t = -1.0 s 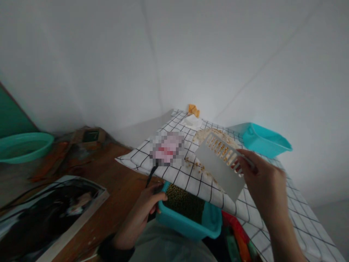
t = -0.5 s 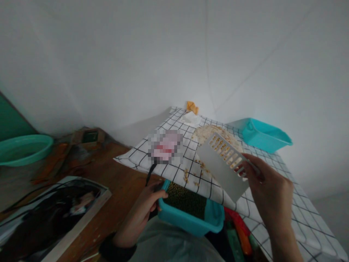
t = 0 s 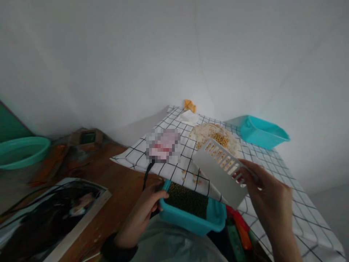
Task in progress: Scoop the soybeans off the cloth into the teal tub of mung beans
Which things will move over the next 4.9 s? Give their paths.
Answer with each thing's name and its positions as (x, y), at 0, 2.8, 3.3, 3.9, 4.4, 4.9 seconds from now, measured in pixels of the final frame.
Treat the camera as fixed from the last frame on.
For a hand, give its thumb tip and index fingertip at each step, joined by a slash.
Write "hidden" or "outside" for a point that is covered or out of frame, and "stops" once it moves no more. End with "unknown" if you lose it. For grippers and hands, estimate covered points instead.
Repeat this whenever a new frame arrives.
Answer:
white slotted plastic scraper: (222, 172) (263, 156) (241, 142) (232, 136) (231, 144) (242, 142)
teal tub of mung beans: (191, 209) (196, 212) (195, 212) (193, 212) (199, 216) (202, 215)
left hand: (166, 199)/(168, 197) (174, 197)/(175, 197) unknown
right hand: (242, 171)/(238, 164) (291, 161)/(288, 155) (257, 136)/(252, 136) (248, 134)/(242, 130) (254, 144)/(244, 139) (267, 144)/(260, 138)

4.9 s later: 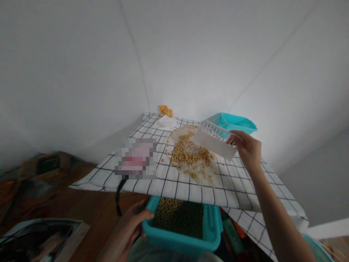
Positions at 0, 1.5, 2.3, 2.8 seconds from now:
white slotted plastic scraper: (215, 140) (240, 181) (198, 183) (190, 185)
teal tub of mung beans: (182, 223) (185, 226) (171, 224) (169, 221)
left hand: (151, 210)/(152, 205) (157, 211)/(156, 215) (142, 218)/(145, 215) (134, 226)/(143, 216)
right hand: (235, 138)/(229, 134) (257, 186)/(258, 181) (218, 185)/(214, 174) (205, 181)/(200, 171)

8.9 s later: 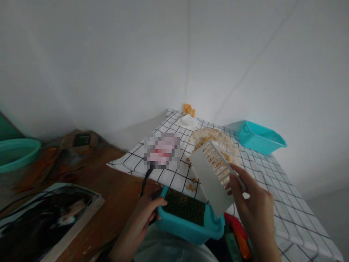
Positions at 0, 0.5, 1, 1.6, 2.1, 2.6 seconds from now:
left hand: (166, 210)/(168, 204) (166, 202)/(166, 205) (164, 199)/(166, 202) (164, 201)/(167, 202) (163, 206)/(166, 203) (158, 211)/(166, 205)

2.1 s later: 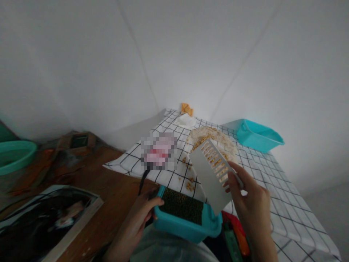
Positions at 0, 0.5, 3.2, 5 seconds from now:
white slotted plastic scraper: (213, 175) (213, 175) (209, 173) (203, 170)
left hand: (161, 207)/(164, 204) (155, 212)/(164, 206) unknown
right hand: (230, 175)/(226, 165) (229, 175)/(226, 164) (225, 170)/(220, 162) (211, 170)/(205, 167)

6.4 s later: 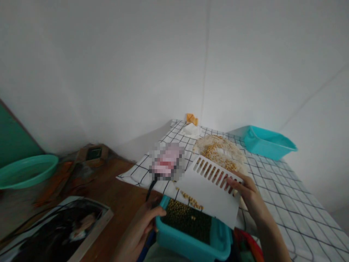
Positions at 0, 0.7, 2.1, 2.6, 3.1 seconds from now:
white slotted plastic scraper: (210, 188) (201, 189) (227, 189) (227, 184) (229, 187)
teal tub of mung beans: (193, 229) (191, 229) hidden hidden (199, 232)
left hand: (159, 229)/(165, 216) (164, 211)/(166, 207) unknown
right hand: (226, 179)/(223, 182) (213, 175)/(210, 181) (242, 179)/(238, 182) (237, 175)/(234, 180) (240, 180)/(235, 181)

